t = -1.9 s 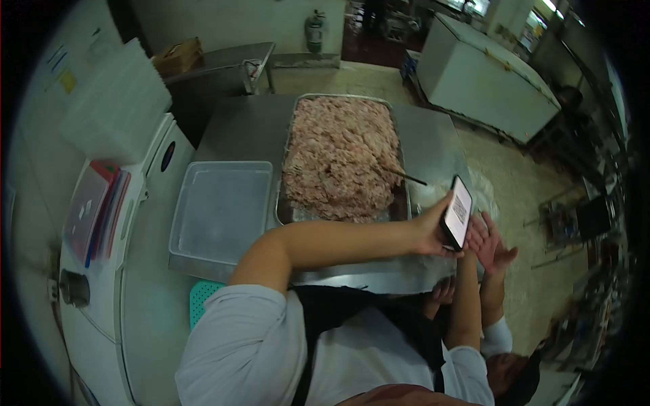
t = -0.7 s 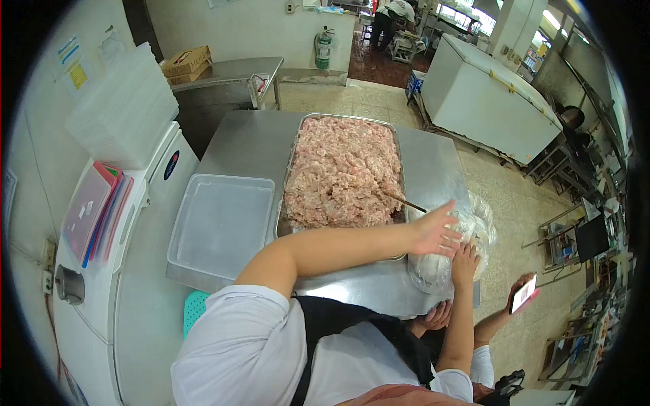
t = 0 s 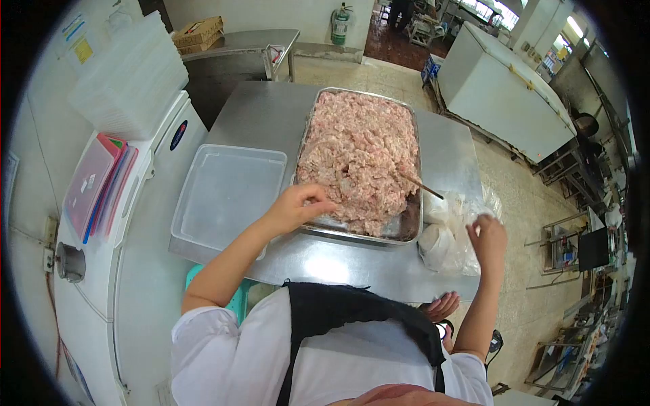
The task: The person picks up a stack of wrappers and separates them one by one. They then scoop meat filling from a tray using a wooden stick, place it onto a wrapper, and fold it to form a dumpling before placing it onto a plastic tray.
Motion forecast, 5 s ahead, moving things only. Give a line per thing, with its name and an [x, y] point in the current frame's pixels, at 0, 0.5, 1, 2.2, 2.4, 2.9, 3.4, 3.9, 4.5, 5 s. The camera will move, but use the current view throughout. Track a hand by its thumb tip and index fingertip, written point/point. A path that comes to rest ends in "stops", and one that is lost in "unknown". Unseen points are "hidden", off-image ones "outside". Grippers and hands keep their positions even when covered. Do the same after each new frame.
clear plastic bag of wrapper packs: [457, 233] [473, 230] stops
left hand: [331, 204]/[330, 204] [248, 163]/[247, 138] unknown
right hand: [469, 224]/[475, 224] [424, 209]/[427, 189] [432, 197]/[438, 174] [432, 209]/[435, 192] [432, 210]/[436, 192] [436, 211]/[440, 193] [440, 210]/[444, 194] [430, 213]/[433, 197] [426, 212]/[429, 198] [420, 212]/[422, 196]

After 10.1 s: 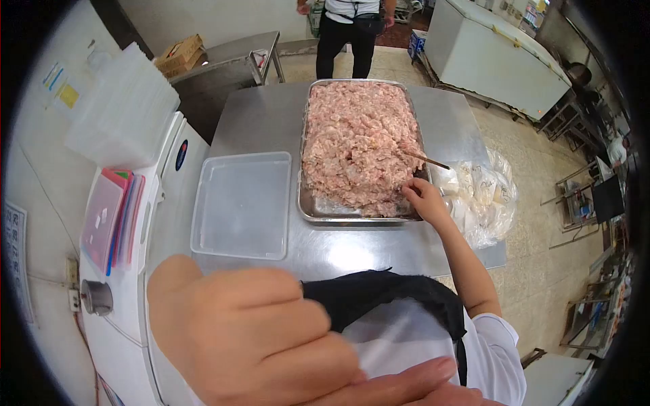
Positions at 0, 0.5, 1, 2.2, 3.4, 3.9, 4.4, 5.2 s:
left hand: [362, 345]/[429, 348] [287, 395]/[276, 399] [261, 268]/[273, 259] [334, 192]/[328, 213] [334, 180]/[330, 205] [334, 179]/[327, 204] [341, 185]/[330, 206] [341, 188]/[333, 206]
right hand: [405, 188]/[407, 186] [405, 186]/[410, 188] [398, 192]/[407, 195] [397, 193]/[406, 196] [394, 203]/[397, 203] [394, 204]/[396, 203] [391, 202]/[400, 202] [392, 200]/[402, 201]

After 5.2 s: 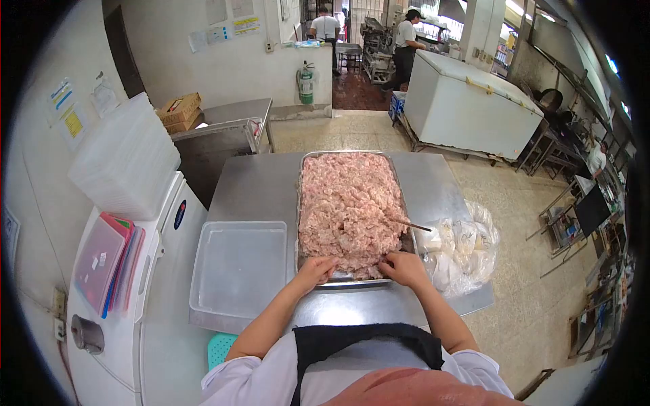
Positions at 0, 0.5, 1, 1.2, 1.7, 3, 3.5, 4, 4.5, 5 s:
stack of round dumpling wrappers: hidden hidden hidden hidden hidden hidden [492, 235] [424, 271] [366, 308] [368, 307]
translucent wrapping sheet: hidden hidden hidden hidden hidden hidden [492, 238] [422, 275] [370, 309] [370, 309]
left hand: [335, 255]/[329, 271] [335, 255]/[329, 271] [335, 255]/[329, 270] [333, 253]/[328, 268] [332, 254]/[327, 269] [334, 256]/[330, 271] [335, 256]/[331, 271] [335, 256]/[332, 271] [338, 296]/[335, 299] [372, 318]/[371, 285]
right hand: [381, 263]/[390, 262] [383, 260]/[390, 259] [383, 260]/[391, 260] [392, 253]/[394, 252] [461, 267]/[464, 264] [461, 244]/[466, 217] [495, 230]/[501, 217] [435, 264]/[430, 238] [379, 303]/[380, 276] [381, 295]/[381, 291]

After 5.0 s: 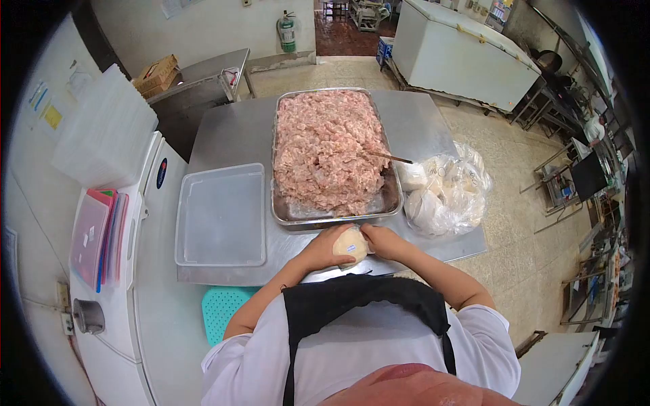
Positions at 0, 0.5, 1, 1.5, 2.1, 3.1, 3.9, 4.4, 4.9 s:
stack of round dumpling wrappers: [349, 247] [348, 250] [344, 251] [347, 251] [341, 251] [340, 249] [343, 265] [336, 252] [340, 249]
translucent wrapping sheet: [351, 250] [366, 243] [349, 246] [356, 249] [345, 259] [341, 260] [344, 264] [339, 259] [342, 257]
left hand: [353, 259]/[351, 223] [347, 270]/[345, 224] [345, 267]/[347, 226] [349, 264]/[349, 226] [342, 268]/[334, 229] [336, 254]/[329, 229] [342, 265]/[331, 247] [317, 255]/[313, 243] [338, 266]/[323, 228]
right hand: [363, 235]/[364, 230] [375, 234]/[370, 231] [352, 236]/[347, 238] [369, 230]/[363, 232] [359, 250]/[365, 246] [358, 250]/[354, 231] [349, 264]/[345, 244] [370, 247]/[351, 228] [364, 245]/[352, 228]

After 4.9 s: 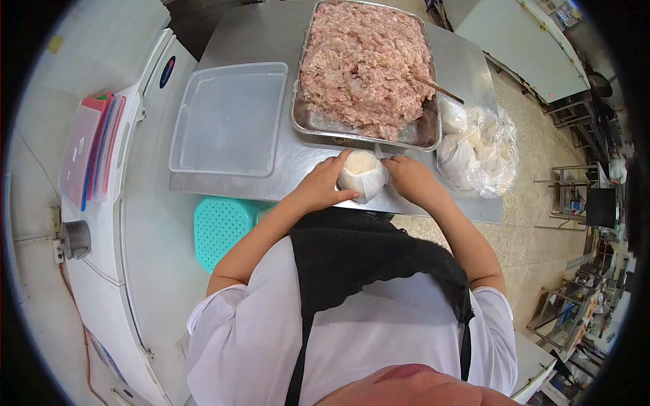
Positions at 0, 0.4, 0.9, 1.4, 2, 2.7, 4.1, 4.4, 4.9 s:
translucent wrapping sheet: [366, 184] [366, 183] [391, 175] [366, 202] [372, 176] stops
single round dumpling wrapper: hidden hidden hidden hidden hidden [365, 157] [313, 146] [313, 151] [287, 145]
left hand: [356, 193]/[348, 146] [358, 194]/[359, 153] [327, 188]/[326, 184] [345, 183]/[356, 149] [348, 170]/[354, 156] [368, 166]/[362, 153] [308, 146]/[307, 142] [310, 150]/[309, 143] [283, 138]/[281, 135]
right hand: [388, 176]/[380, 154] [376, 180]/[376, 171] [413, 176]/[412, 171] [386, 181]/[381, 159] [387, 153]/[388, 148] [374, 148]/[375, 144] [410, 171]/[402, 160] [381, 174]/[376, 164] [361, 187]/[357, 172]

